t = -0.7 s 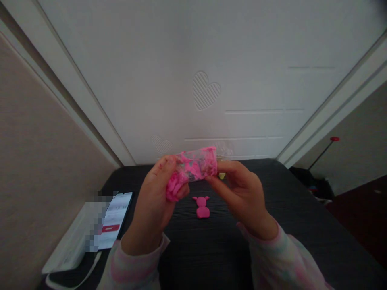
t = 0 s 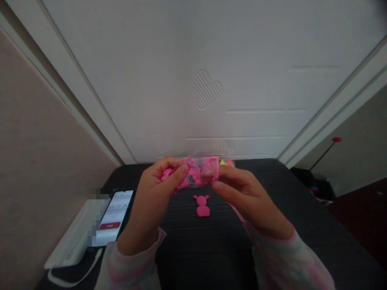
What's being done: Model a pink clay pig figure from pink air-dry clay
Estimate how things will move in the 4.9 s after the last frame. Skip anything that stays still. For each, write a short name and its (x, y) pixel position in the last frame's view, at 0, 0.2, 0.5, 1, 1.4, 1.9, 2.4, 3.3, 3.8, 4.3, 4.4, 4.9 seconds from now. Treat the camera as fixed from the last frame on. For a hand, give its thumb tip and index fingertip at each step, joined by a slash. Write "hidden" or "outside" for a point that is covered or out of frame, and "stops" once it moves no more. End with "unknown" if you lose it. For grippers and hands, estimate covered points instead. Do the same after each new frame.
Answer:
lump of pink clay: (167, 174) (163, 175) (161, 181) (159, 182) (164, 189) (162, 182) (163, 183) (171, 175) (166, 166) (180, 162) (180, 163) (172, 159)
clear plastic clay wrapper with pink residue: (200, 171) (201, 174) (198, 181) (196, 183) (199, 183) (196, 183) (193, 187) (193, 177) (200, 156) (197, 160) (198, 161) (211, 143)
left hand: (188, 168)/(186, 170) (186, 171)/(185, 172) (186, 176)/(187, 181) (187, 181)/(187, 185) (192, 187)/(191, 192) (190, 178)/(186, 191) (189, 179)/(185, 191) (166, 154)/(178, 159) (174, 173)/(162, 152) (191, 168)/(185, 156) (192, 170)/(186, 159) (182, 167)/(174, 155)
right hand: (211, 185)/(201, 185) (209, 180)/(197, 187) (204, 190)/(188, 181) (201, 183)/(184, 182) (192, 199)/(187, 199) (192, 191)/(185, 201) (190, 202)/(175, 196) (191, 196)/(176, 172) (201, 186)/(193, 155) (198, 193)/(189, 160) (200, 191)/(190, 158) (225, 173)/(214, 137)

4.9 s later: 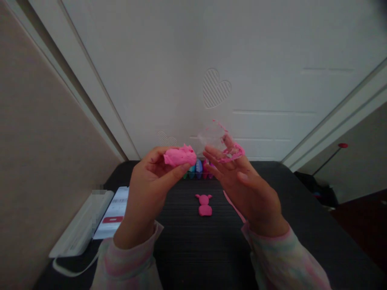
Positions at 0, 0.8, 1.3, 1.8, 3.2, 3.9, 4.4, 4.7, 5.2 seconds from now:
lump of pink clay: (180, 156) (200, 173) (183, 173) (152, 162) (197, 183) (200, 180) (165, 162) (204, 170) (186, 171)
clear plastic clay wrapper with pink residue: (220, 142) (216, 167) (218, 162) (214, 168) (213, 203) (211, 166) (201, 163) (205, 157) (212, 147)
left hand: (190, 165)/(182, 152) (195, 181)/(207, 164) (186, 178)/(189, 159) (167, 171)/(159, 153) (204, 193)/(209, 175) (198, 186)/(210, 170) (178, 168)/(170, 149) (200, 176)/(208, 163) (192, 173)/(193, 157)
right hand: (233, 172)/(223, 136) (213, 192)/(201, 177) (222, 192)/(213, 162) (226, 190)/(211, 178) (218, 208)/(215, 212) (215, 193)/(201, 184) (235, 169)/(207, 154) unknown

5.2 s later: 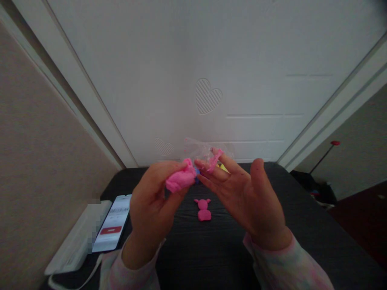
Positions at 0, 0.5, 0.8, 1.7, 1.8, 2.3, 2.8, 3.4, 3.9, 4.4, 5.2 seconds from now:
lump of pink clay: (181, 177) (159, 159) (163, 167) (138, 197) (148, 200) (166, 205) (183, 267) (174, 261) (175, 212) (181, 205) (177, 206)
clear plastic clay wrapper with pink residue: (204, 153) (204, 150) (200, 162) (234, 153) (236, 149) (252, 150) (278, 138) (274, 140) (245, 152) (211, 174) (200, 209)
left hand: (187, 178)/(186, 164) (171, 162)/(164, 158) (175, 170)/(169, 159) (139, 163)/(145, 199) unknown
right hand: (259, 154)/(208, 149) (254, 150)/(219, 148) (233, 162)/(211, 157) (253, 150)/(241, 143) (253, 152)/(243, 143) (268, 152)/(266, 144) (294, 146)/(288, 140) (289, 148)/(285, 141) (256, 157)/(252, 147) (229, 174)/(215, 168) (204, 209)/(207, 207)

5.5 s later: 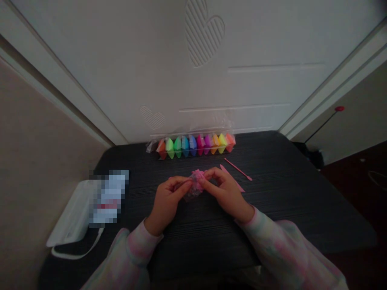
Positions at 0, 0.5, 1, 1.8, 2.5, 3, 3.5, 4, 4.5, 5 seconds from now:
clear plastic clay wrapper with pink residue: (195, 184) (198, 182) (195, 185) (189, 193) (190, 192) (189, 190) (191, 190) (192, 191) stops
left hand: (191, 183)/(193, 183) (193, 194)/(200, 190) (178, 190)/(185, 171) (194, 186)/(194, 186) (195, 184)/(191, 191) (194, 185)/(192, 186) (196, 185)/(195, 186) (196, 187)/(195, 188) (194, 191)/(193, 184) (195, 190)/(196, 186)
right hand: (199, 181)/(202, 182) (203, 180)/(200, 180) (211, 177)/(210, 179) (199, 188)/(196, 183) (199, 185)/(197, 182) (207, 181)/(205, 183) (201, 184)/(200, 184) (204, 184)/(203, 186) (204, 183)/(201, 185) (201, 187)/(198, 184)

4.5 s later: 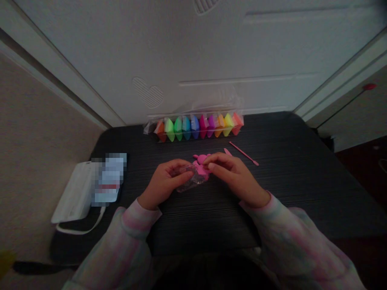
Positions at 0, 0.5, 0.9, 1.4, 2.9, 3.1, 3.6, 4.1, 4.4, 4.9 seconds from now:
left hand: (194, 175)/(194, 168) (195, 174)/(197, 171) (196, 176)/(199, 173) (197, 179)/(200, 178) (194, 181)/(199, 175) (194, 182)/(200, 176) (195, 183)/(202, 177) (191, 180)/(199, 176) (192, 181)/(197, 178) (190, 182)/(197, 179)
right hand: (206, 167)/(202, 169) (202, 171)/(199, 168) (203, 170)/(201, 170) (209, 167)/(211, 175) (202, 171)/(200, 171) (202, 172)/(201, 172) (204, 173)/(203, 174) (207, 172)/(207, 176) (208, 170)/(211, 177) (204, 176)/(205, 176)

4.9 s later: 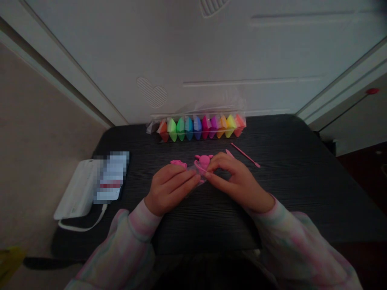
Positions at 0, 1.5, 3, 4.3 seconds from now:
left hand: (192, 182)/(199, 179) (198, 174)/(203, 169) (188, 163)/(192, 165) (191, 163)/(191, 165)
right hand: (207, 176)/(208, 176) (205, 170)/(202, 167) (199, 172)/(204, 169) (206, 171)/(207, 177)

